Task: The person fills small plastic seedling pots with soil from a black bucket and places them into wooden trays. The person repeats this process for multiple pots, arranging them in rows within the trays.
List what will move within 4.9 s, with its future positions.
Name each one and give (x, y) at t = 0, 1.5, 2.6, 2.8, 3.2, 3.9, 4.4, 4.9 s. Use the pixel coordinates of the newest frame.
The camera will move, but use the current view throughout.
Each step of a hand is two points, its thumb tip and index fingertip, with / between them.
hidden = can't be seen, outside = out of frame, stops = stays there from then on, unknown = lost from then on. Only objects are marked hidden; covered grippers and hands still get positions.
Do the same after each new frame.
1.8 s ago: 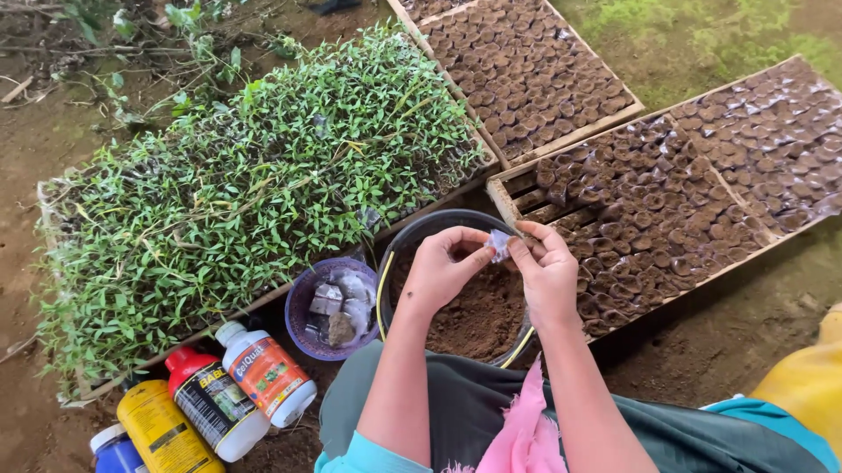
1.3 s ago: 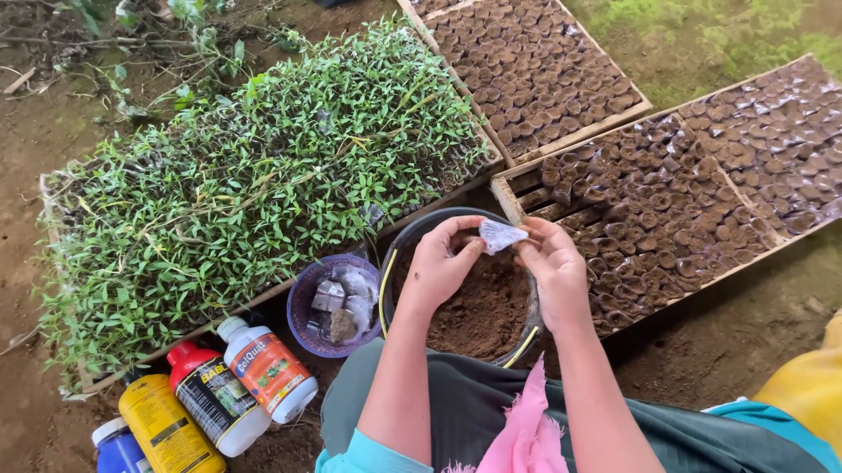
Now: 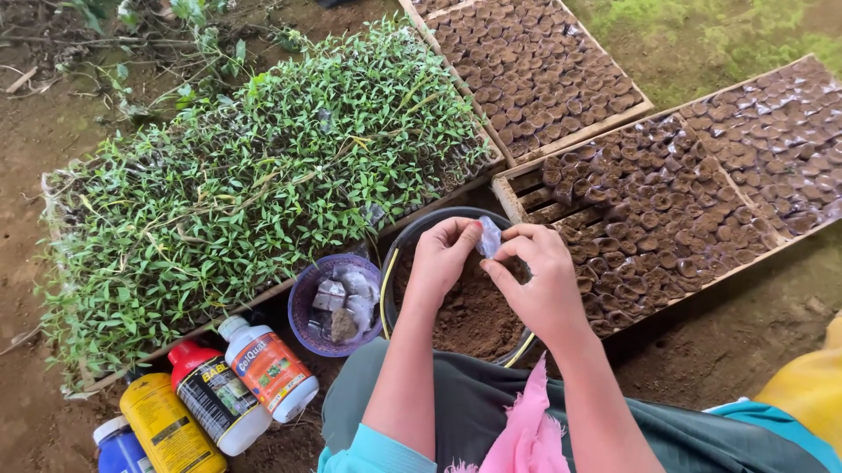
small clear plastic seedling pot: (488, 238) (473, 236) (469, 242) (461, 251) (468, 247) (472, 244) (456, 222) (453, 226)
left hand: (480, 222)/(485, 230) (460, 225)/(471, 232) (453, 233)/(461, 244) (448, 242)/(458, 256) (457, 243)/(470, 251) (459, 227)/(475, 239) (441, 214)/(456, 226) (435, 211)/(453, 222)
right hand: (487, 262)/(501, 262) (474, 327)/(469, 324) (499, 266)/(492, 248) (477, 253)/(472, 231) (483, 243)/(468, 234) (481, 237)/(473, 222) (469, 297)/(472, 304) (478, 327)/(468, 329)

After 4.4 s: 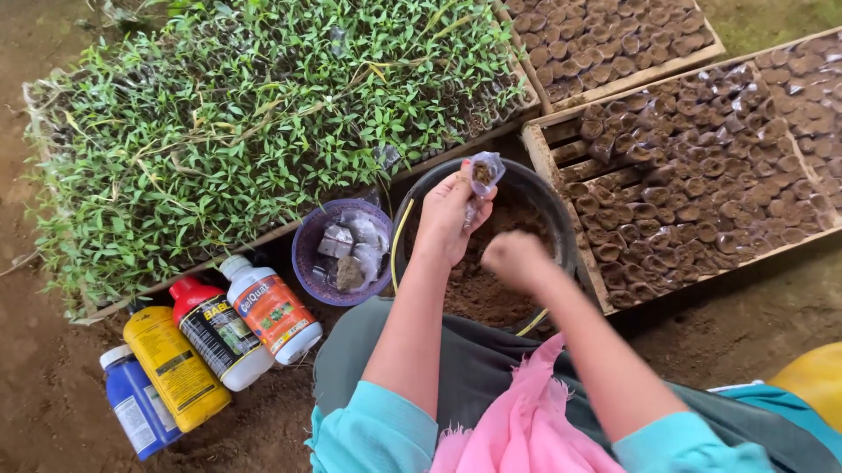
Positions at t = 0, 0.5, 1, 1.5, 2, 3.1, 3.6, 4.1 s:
small clear plastic seedling pot: (484, 173) (480, 177) (491, 181) (490, 181) (499, 190) (493, 187) stops
left hand: (468, 163)/(483, 178) (462, 158)/(480, 173) (476, 164)/(491, 182) (475, 165)/(493, 181) (487, 170)/(501, 185) (487, 168)/(500, 181) (472, 166)/(486, 179) (476, 167)/(487, 178)
right hand: (488, 256)/(490, 264) (493, 288)/(482, 288) (511, 188)/(509, 162) (528, 169)/(518, 144) (520, 191)/(525, 173) (499, 212)/(493, 194) (509, 207)/(523, 198) (482, 280)/(491, 257)

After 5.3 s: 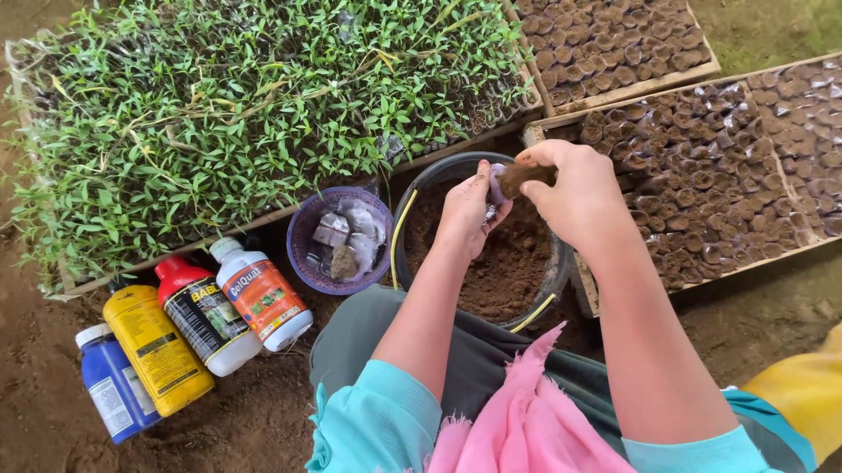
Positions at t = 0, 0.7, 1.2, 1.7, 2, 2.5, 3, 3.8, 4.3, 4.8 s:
right hand: (527, 187)/(524, 162) (518, 176)/(519, 160) (510, 196)/(517, 162) (541, 168)/(532, 151) (519, 176)/(526, 154) (475, 292)/(479, 272) (471, 305)/(480, 280) (525, 189)/(515, 166) (513, 187)/(534, 166) (498, 189)/(537, 158)

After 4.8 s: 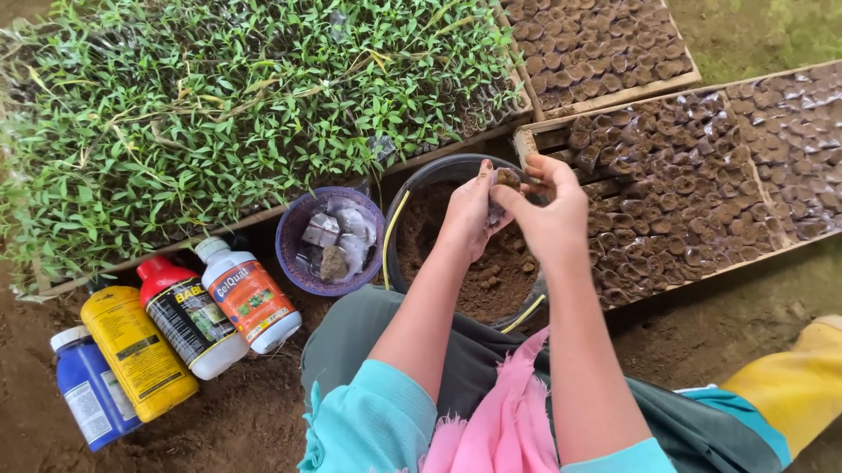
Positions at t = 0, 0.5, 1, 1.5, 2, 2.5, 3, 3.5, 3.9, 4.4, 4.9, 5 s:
left hand: (491, 158)/(508, 175) (484, 158)/(506, 171) (483, 166)/(505, 172) (481, 165)/(502, 171) (483, 166)/(502, 174) (492, 164)/(506, 176) (503, 164)/(520, 181) stops
right hand: (493, 190)/(531, 160) (538, 177)/(540, 174) (471, 300)/(465, 284) (533, 205)/(528, 183) (522, 186)/(527, 166) (507, 171)/(534, 154) (514, 163)/(526, 155) (500, 174)/(528, 153) (511, 165)/(525, 158) (503, 168)/(520, 162) (490, 179)/(520, 167) (490, 182)/(523, 163)

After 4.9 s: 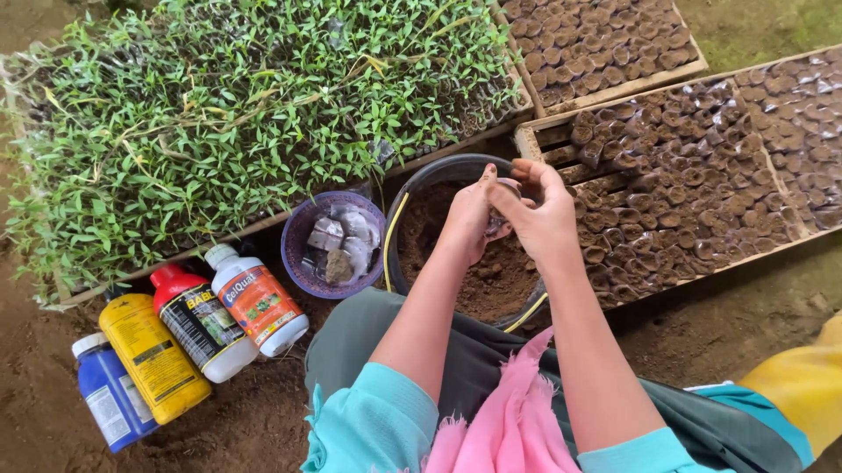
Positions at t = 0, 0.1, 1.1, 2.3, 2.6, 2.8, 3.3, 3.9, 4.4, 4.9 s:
small clear plastic seedling pot: (505, 194) (502, 194) (496, 197) (552, 215) (587, 247) (609, 236) (606, 196) (609, 199) hidden hidden
small clear plastic seedling pot: hidden hidden hidden (504, 247) (503, 241) (502, 238) (500, 230) (499, 232) (510, 221) (521, 190)
left hand: (494, 161)/(519, 181) (491, 161)/(516, 182) (488, 164)/(508, 183) (533, 188)/(542, 215) (544, 223)/(540, 236) (540, 236)/(534, 237) (522, 227)/(521, 229) (519, 234)/(518, 233) (503, 233)/(518, 199) (517, 206)/(524, 176)
right hand: (483, 177)/(515, 164) (483, 181)/(517, 160) (477, 198)/(509, 169) (545, 225)/(541, 194) (579, 260)/(578, 233) (600, 247)/(601, 225) (629, 202)/(597, 192) (608, 202)/(602, 191) (572, 211)/(570, 196) (534, 202)/(533, 189)

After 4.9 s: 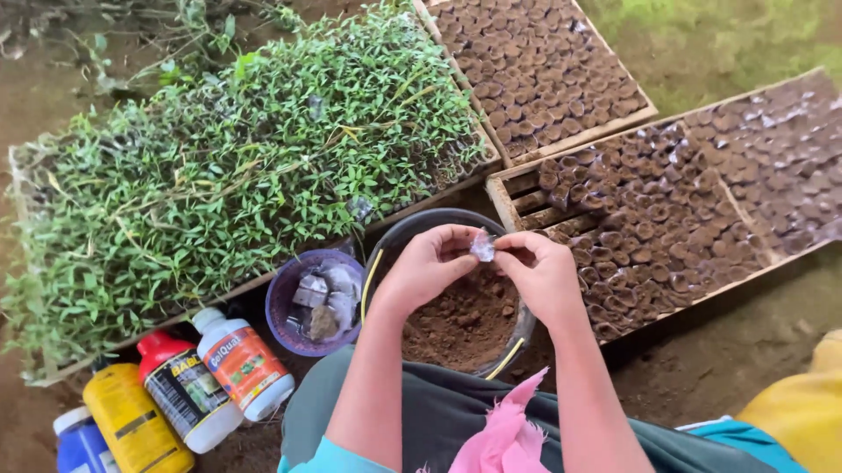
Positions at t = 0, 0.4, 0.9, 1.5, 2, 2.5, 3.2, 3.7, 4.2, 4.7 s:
small clear plastic seedling pot: (483, 247) (459, 241) (455, 239) (455, 242) (453, 242) (438, 241) (455, 256) (456, 254) (452, 251) (454, 258)
left hand: (479, 262)/(484, 234) (445, 248)/(447, 231) (440, 246)/(443, 230) (441, 239)/(441, 232) (441, 242)/(452, 235) (423, 244)/(433, 235) (445, 260)/(451, 249) (447, 266)/(453, 257) (442, 263)/(448, 245) (443, 262)/(451, 249)
right hand: (497, 257)/(495, 245) (471, 256)/(472, 246) (469, 232)/(473, 224) (468, 244)/(461, 230) (467, 248)/(457, 234) (454, 285)/(452, 272) (476, 278)/(478, 266) (469, 260)/(459, 247) (480, 292)/(476, 281) (459, 300)/(448, 284)

